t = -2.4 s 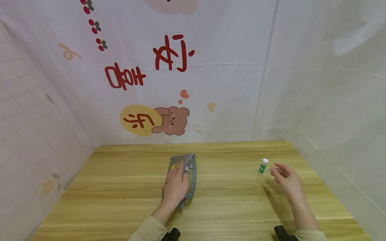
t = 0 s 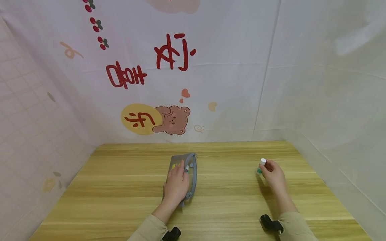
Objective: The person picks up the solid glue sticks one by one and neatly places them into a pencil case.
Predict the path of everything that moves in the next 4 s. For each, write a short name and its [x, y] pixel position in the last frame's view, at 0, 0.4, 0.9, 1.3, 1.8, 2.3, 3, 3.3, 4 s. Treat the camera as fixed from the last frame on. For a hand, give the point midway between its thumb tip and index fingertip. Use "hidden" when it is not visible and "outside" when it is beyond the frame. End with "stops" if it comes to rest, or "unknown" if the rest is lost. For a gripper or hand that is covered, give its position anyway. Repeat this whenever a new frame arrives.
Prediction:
green and white glue stick: [261, 167] [253, 166] [240, 166] [231, 167] [218, 169] [206, 172] [196, 174] [192, 175] hidden
right hand: [263, 164] [255, 163] [242, 162] [232, 163] [219, 165] [207, 167] [196, 169] [195, 170] [206, 171]

